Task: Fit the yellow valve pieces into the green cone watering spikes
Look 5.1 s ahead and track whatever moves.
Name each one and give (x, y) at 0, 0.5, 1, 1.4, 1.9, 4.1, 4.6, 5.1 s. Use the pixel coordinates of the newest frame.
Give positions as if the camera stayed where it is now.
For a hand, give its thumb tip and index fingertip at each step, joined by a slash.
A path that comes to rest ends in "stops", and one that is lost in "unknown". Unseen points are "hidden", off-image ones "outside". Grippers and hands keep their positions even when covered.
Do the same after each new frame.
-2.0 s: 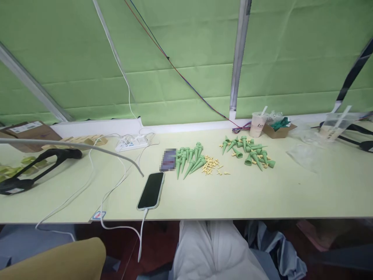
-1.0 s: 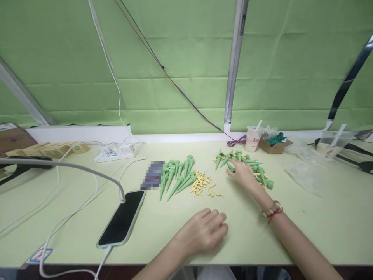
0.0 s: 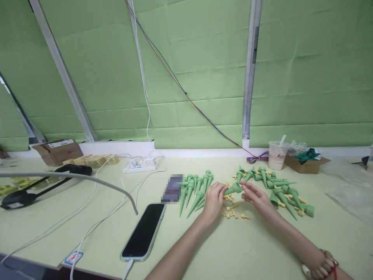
green cone watering spike: (233, 189) (245, 185) (242, 187) (232, 186) (224, 185) (225, 191) (224, 187) (223, 188)
yellow valve piece: hidden hidden hidden hidden (229, 190) (230, 198) (230, 195) (228, 194)
left hand: (227, 187)/(230, 192) (199, 181)/(192, 183) (217, 182)/(215, 179) (235, 190)/(234, 191) (227, 188)/(224, 190) (233, 190)/(227, 202) (231, 186)/(228, 199) (228, 187)/(224, 199)
right hand: (243, 188)/(238, 184) (246, 185)/(247, 189) (243, 187)/(242, 189) (237, 188)/(236, 177) (234, 187)/(230, 196) (233, 194)/(233, 205) (234, 194)/(231, 200) (231, 194)/(228, 195)

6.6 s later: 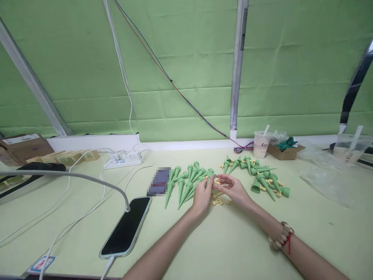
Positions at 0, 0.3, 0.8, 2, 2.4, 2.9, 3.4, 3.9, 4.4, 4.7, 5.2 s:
green cone watering spike: (208, 177) (208, 176) (207, 177) hidden (216, 179) stops
yellow valve piece: (216, 182) (215, 182) (216, 183) (220, 184) (223, 185) (219, 184) (218, 186) (220, 186) (220, 185) (218, 185) (218, 187)
right hand: (216, 184)/(216, 180) (216, 183)/(215, 180) (217, 184)/(217, 181) (215, 188)/(217, 186) (223, 186)/(224, 188) (219, 184)/(217, 184) (218, 185)/(215, 186) (220, 184)/(220, 187) (218, 187)/(225, 188) (220, 180)/(217, 187) (218, 190)/(216, 188)

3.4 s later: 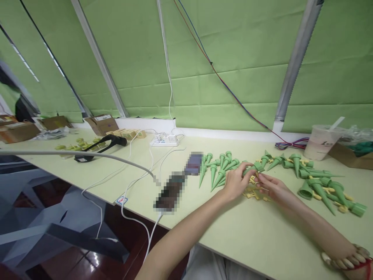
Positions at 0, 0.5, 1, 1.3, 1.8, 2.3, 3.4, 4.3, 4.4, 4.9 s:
green cone watering spike: (254, 168) (255, 169) (254, 169) (252, 168) (254, 169) (253, 169) (260, 174) (254, 167) stops
left hand: (254, 170)/(253, 167) (254, 172)/(256, 175) (255, 173)/(254, 179) (249, 170)/(253, 176) (252, 171)/(255, 173) (251, 170)/(254, 177) (262, 177)/(254, 177) (252, 169)/(254, 167) (253, 169)/(253, 169) (250, 167)/(252, 172)
right hand: (257, 175)/(252, 176) (260, 175)/(258, 177) (258, 176)/(264, 180) (260, 170)/(254, 177) (256, 179)/(254, 177) (257, 174)/(253, 178) (259, 181)/(268, 183) (256, 175)/(254, 177) (256, 175)/(257, 178) (258, 171)/(254, 175)

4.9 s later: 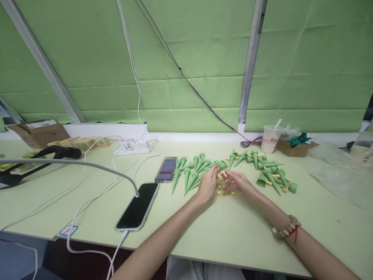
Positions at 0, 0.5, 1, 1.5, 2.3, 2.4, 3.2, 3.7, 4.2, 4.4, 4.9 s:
left hand: (217, 168)/(220, 172) (219, 169)/(220, 171) (220, 169)/(222, 168) (223, 167)/(222, 170) (222, 169)/(220, 167) (220, 168)/(220, 167) (220, 168)/(221, 164) (220, 166)/(220, 166) (221, 167)/(223, 166) (221, 169)/(223, 167) (219, 167)/(220, 167)
right hand: (223, 171)/(221, 176) (224, 174)/(228, 177) (222, 174)/(219, 175) (225, 171)/(225, 173) (226, 173)/(229, 175) (225, 172)/(228, 175) (225, 174)/(221, 172) (225, 171)/(223, 169) (226, 176)/(225, 174) (224, 174)/(231, 175) (227, 167)/(222, 172)

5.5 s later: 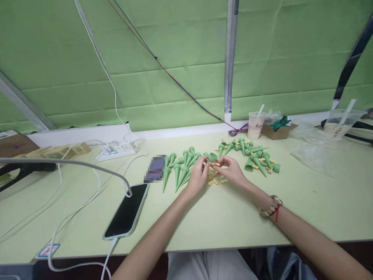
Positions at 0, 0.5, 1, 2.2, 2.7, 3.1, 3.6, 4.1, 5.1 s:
right hand: (211, 167)/(219, 166) (212, 161)/(209, 164) (213, 162)/(207, 166) (213, 164)/(208, 168) (212, 168)/(219, 169) (212, 163)/(210, 165) (210, 167)/(211, 167) (211, 166)/(212, 167) (209, 169)/(208, 170)

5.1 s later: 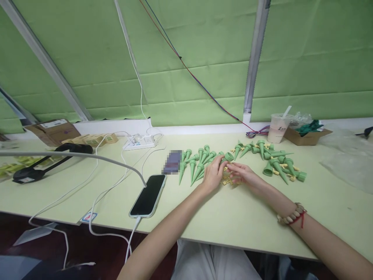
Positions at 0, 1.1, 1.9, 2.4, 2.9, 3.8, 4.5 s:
green cone watering spike: (226, 159) (228, 160) (227, 157) (222, 155) (209, 149) (206, 151) (206, 151)
yellow valve piece: (228, 165) (233, 165) (230, 163) (229, 162) (237, 164) (233, 166) hidden
left hand: (225, 162)/(225, 157) (227, 163)/(228, 164) (226, 159)/(228, 158) (222, 157)/(224, 159) (213, 152)/(211, 150) (221, 164)/(226, 161) (225, 169)/(229, 169)
right hand: (227, 166)/(224, 167) (227, 167)/(230, 168) (231, 162)/(230, 160) (229, 163)/(231, 159) (231, 162)/(234, 162) (233, 168)/(230, 165) (235, 166)/(229, 164)

